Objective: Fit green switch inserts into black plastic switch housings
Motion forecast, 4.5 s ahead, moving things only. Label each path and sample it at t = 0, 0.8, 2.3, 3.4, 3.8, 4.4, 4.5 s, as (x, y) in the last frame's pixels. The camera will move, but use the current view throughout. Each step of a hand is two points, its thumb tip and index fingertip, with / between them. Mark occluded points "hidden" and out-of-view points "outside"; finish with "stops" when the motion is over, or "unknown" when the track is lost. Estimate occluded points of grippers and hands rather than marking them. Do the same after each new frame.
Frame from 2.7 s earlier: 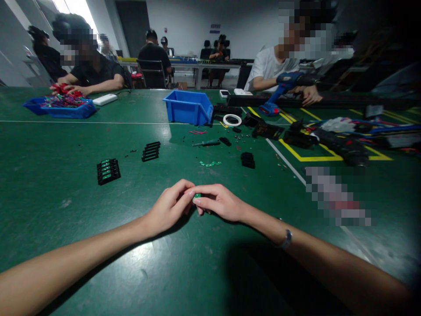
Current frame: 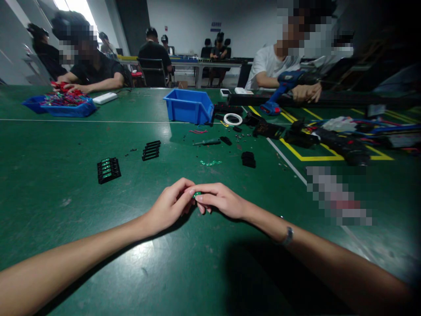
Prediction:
black switch housing with green insert: (197, 195) (198, 194) (196, 191) (194, 188) stops
left hand: (196, 190)/(197, 194) (195, 190)/(198, 193) (194, 187)/(199, 188) (192, 184)/(197, 180) stops
right hand: (196, 198)/(185, 196) (198, 197)/(184, 194) (196, 195)/(184, 189) (199, 186)/(187, 185) stops

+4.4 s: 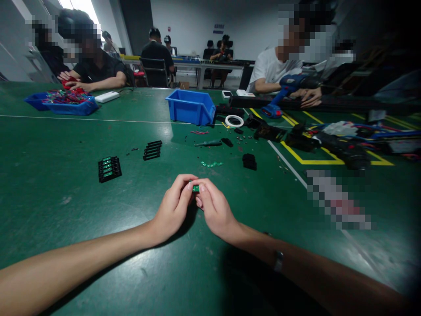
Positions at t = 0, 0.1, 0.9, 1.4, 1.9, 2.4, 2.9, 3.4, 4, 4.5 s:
black switch housing with green insert: (196, 189) (196, 189) (196, 187) (195, 186) (195, 190) (191, 194) (191, 194) (192, 195) (197, 208) (199, 208)
left hand: (193, 185)/(199, 181) (193, 186)/(199, 181) (193, 184)/(199, 178) (193, 182)/(199, 179) (196, 191)/(200, 184) (199, 197)/(205, 186) (197, 197)/(206, 186) (198, 199)/(207, 184) (201, 215)/(215, 188) (202, 215)/(217, 190)
right hand: (200, 187)/(188, 187) (200, 187)/(188, 186) (201, 185)/(189, 183) (200, 183)/(189, 184) (200, 187)/(188, 188) (197, 190)/(185, 193) (197, 189)/(185, 192) (197, 190)/(186, 195) (197, 203)/(189, 206) (198, 205)/(191, 209)

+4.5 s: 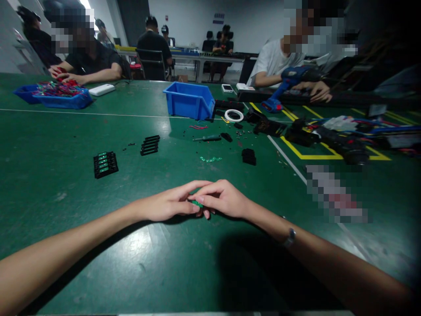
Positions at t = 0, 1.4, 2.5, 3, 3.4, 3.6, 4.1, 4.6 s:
right hand: (196, 200)/(190, 204) (196, 197)/(188, 200) (198, 197)/(188, 199) (198, 197)/(189, 199) (199, 198)/(189, 199) (198, 204)/(188, 198) (197, 205)/(185, 199) (197, 203)/(184, 196)

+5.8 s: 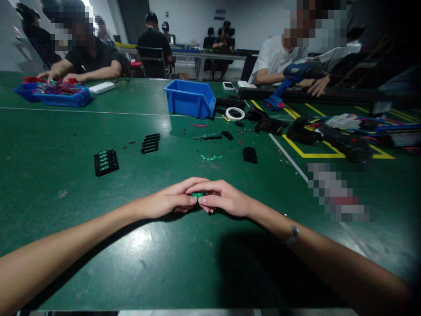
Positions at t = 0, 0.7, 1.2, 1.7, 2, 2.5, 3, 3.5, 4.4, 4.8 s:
left hand: (199, 200)/(211, 182) (199, 201)/(211, 183) (200, 200)/(212, 184) (201, 199)/(212, 184) (200, 200)/(212, 184) (199, 198)/(211, 183) (198, 204)/(211, 183) (197, 207)/(211, 187) (196, 209)/(212, 189) (197, 185)/(205, 180)

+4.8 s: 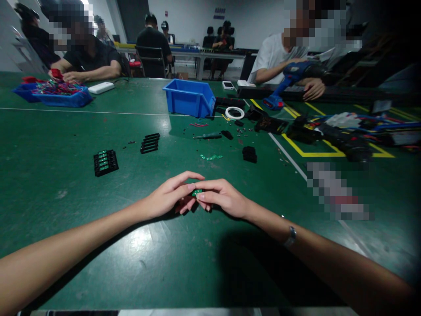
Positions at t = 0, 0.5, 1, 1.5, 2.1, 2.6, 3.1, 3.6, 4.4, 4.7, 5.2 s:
right hand: (197, 197)/(187, 198) (197, 197)/(186, 194) (195, 199)/(186, 195) stops

